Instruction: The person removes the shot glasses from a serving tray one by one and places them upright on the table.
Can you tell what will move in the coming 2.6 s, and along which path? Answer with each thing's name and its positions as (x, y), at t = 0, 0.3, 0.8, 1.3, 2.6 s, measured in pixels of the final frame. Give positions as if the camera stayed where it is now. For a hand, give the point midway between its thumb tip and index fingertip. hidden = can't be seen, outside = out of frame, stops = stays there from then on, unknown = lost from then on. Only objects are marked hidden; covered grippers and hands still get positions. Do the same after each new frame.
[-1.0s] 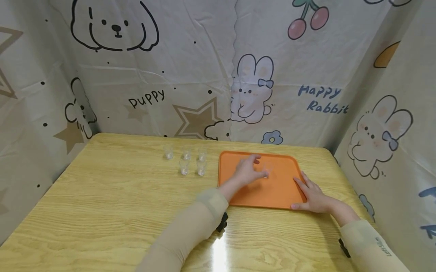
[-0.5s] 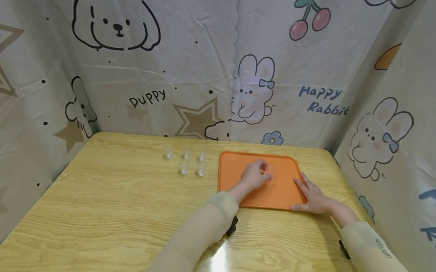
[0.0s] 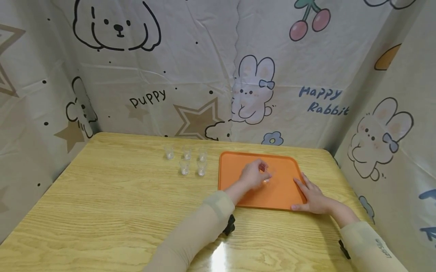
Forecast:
clear shot glass: (265, 174) (262, 168) (252, 155) (228, 146) (168, 159)
left hand: (268, 170) (266, 164) (255, 151) (230, 141) (168, 156)

